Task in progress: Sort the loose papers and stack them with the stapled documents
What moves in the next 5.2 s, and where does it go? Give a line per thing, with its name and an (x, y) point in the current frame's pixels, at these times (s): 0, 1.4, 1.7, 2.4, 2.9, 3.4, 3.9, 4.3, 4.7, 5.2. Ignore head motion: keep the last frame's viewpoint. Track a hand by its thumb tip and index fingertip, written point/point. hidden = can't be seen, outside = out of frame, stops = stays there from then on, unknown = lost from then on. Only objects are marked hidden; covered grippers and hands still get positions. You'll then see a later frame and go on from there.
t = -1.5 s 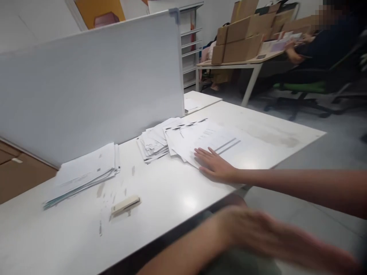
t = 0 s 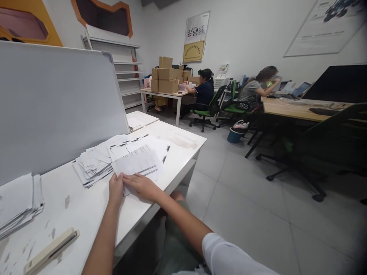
paper set with two dark stripes: (136, 166) (122, 176) (113, 202) (95, 226) (107, 222) (99, 232) (92, 242) (91, 242) (107, 209) (78, 209)
beige stapler: (52, 251) (52, 251) (52, 251) (57, 249) (61, 248) (59, 250) (57, 253) (56, 254) stops
left hand: (124, 171)/(124, 169) (97, 177)/(100, 175) (95, 210)/(94, 217) (56, 243)/(56, 238) (73, 242)/(70, 227) (77, 246)/(80, 225) (54, 231)/(54, 214) (82, 219)/(82, 207) (66, 218)/(68, 210) (53, 237)/(54, 228)
right hand: (137, 188)/(119, 185) (146, 177)/(142, 170) (141, 189)/(134, 174) (129, 206)/(126, 185) (138, 202)/(135, 186) (133, 209)/(129, 192) (127, 218)/(124, 200) (129, 217)/(123, 202) (141, 192)/(139, 179) (121, 191)/(122, 180)

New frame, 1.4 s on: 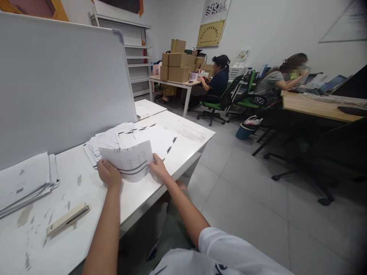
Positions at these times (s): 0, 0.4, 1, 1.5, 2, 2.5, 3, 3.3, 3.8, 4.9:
paper set with two dark stripes: (128, 161) (120, 183) (104, 203) (115, 200) (111, 207) (105, 215) (105, 215) (120, 187) (98, 183) outside
left hand: (105, 161)/(107, 158) (103, 189)/(102, 195) (69, 213)/(69, 210) (84, 214)/(81, 201) (88, 217)/(90, 201) (68, 204)/(67, 189) (91, 196)/(91, 186) (77, 193)/(79, 187) (67, 208)/(67, 201) outside
right hand: (150, 164)/(147, 157) (146, 175)/(139, 161) (134, 189)/(132, 170) (142, 187)/(139, 171) (138, 192)/(134, 177) (132, 199)/(129, 183) (133, 198)/(128, 185) (146, 177)/(145, 165) (127, 175)/(128, 164) (117, 183)/(112, 183)

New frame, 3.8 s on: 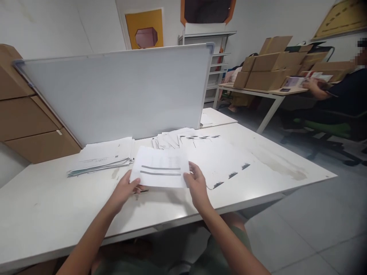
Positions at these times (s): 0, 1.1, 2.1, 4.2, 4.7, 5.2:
paper set with two dark stripes: (161, 168) (105, 147) (96, 150) stops
large paper set with black-smudged edge: (217, 162) (217, 162) (219, 159) hidden hidden (178, 184)
left hand: (141, 176)/(140, 171) (107, 153)/(104, 151) (139, 194)/(140, 188) unknown
right hand: (186, 172)/(187, 163) (171, 175)/(168, 173) (208, 176)/(213, 170) unknown

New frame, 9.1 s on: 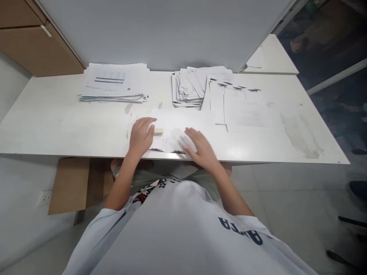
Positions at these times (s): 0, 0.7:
left hand: (154, 127)/(156, 121) (162, 136)/(162, 124)
right hand: (185, 147)/(185, 131) (177, 149)/(176, 135)

